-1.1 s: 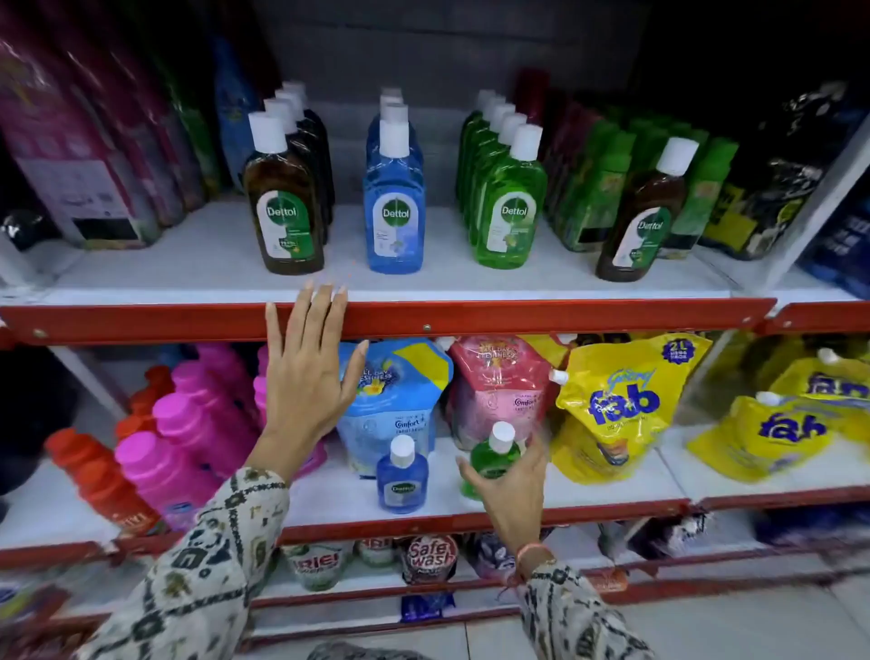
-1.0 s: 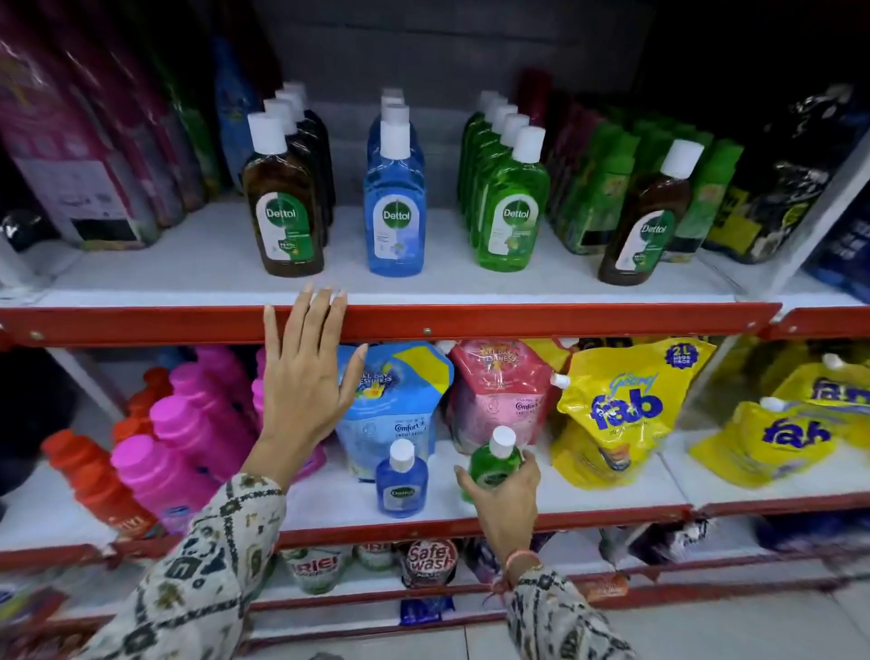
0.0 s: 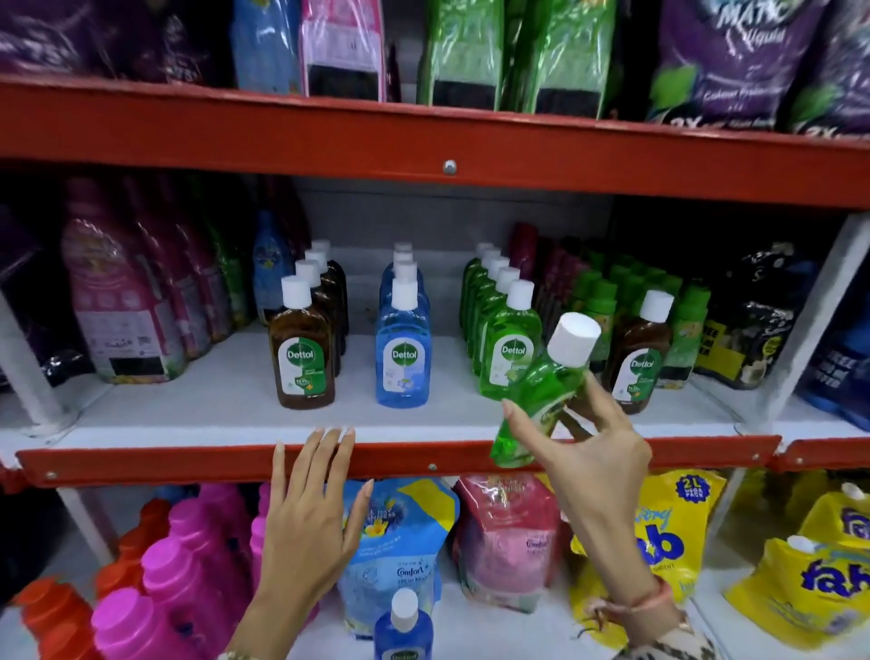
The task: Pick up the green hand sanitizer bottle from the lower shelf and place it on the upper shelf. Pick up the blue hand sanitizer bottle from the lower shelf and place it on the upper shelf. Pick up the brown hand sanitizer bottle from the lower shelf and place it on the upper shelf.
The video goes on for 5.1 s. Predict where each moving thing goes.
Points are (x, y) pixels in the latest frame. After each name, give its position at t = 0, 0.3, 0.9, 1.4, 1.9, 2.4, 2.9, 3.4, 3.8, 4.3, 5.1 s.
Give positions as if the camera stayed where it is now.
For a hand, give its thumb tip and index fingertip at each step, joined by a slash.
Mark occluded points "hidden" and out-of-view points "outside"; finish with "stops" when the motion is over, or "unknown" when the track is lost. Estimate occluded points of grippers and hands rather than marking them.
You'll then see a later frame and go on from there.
green Dettol bottle: (542, 395) (529, 371) stops
blue Dettol bottle: (404, 634) (404, 634) (404, 634) (404, 634) (401, 639) (423, 529) (419, 366) (408, 374) stops
left hand: (364, 484)/(347, 437) (366, 483)/(348, 436) (357, 485)/(346, 437) (328, 482)/(314, 441) (325, 485)/(317, 439) (323, 484)/(317, 439) (325, 491)/(321, 441) (331, 489)/(322, 445) (337, 482)/(324, 438) (341, 478)/(320, 437) (343, 472)/(317, 441)
right hand: (507, 410)/(564, 359) (502, 367)/(536, 360) (493, 393)/(531, 386) (392, 595)/(457, 550) (365, 640)/(417, 616) (382, 551)/(428, 507) (387, 360)/(429, 350) (366, 358)/(422, 366) (371, 368)/(427, 360) (616, 380)/(657, 366) (591, 375)/(648, 368)

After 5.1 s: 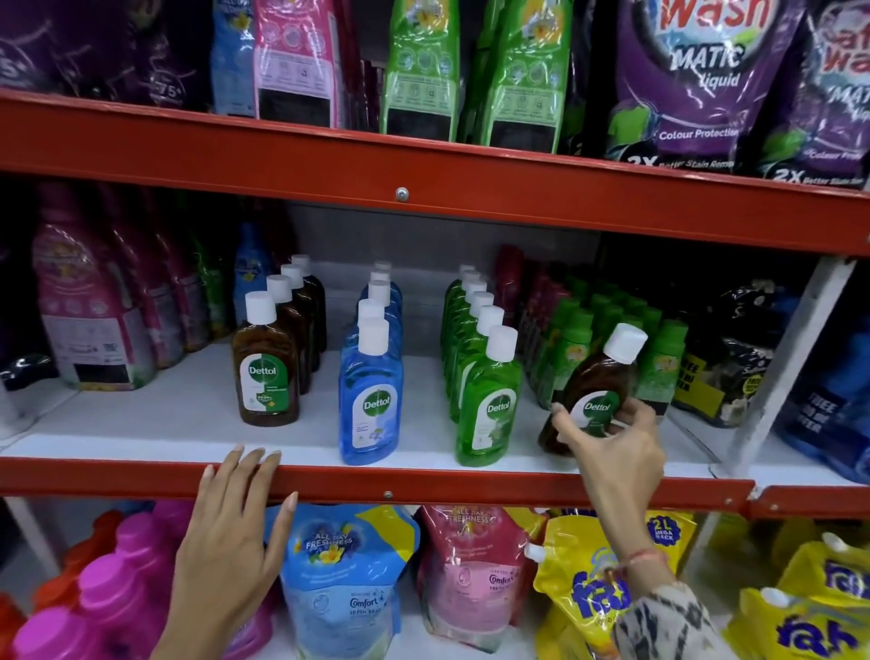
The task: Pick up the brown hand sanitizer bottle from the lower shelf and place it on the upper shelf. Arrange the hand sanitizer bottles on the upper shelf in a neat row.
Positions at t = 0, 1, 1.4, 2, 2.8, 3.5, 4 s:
brown Dettol bottle: (591, 395) (258, 391) (247, 390) stops
left hand: (291, 496)/(272, 460) (201, 486)/(195, 439) (178, 439)/(214, 398) (275, 452)/(292, 406) (289, 388)/(342, 390) (412, 399)/(450, 413) (449, 375)/(463, 396)
right hand: (557, 407)/(617, 402) (209, 411)/(289, 391) (270, 418)/(280, 410) (367, 404)/(361, 402) (389, 390)/(377, 436) (545, 393)/(529, 393) (535, 393)/(495, 440)

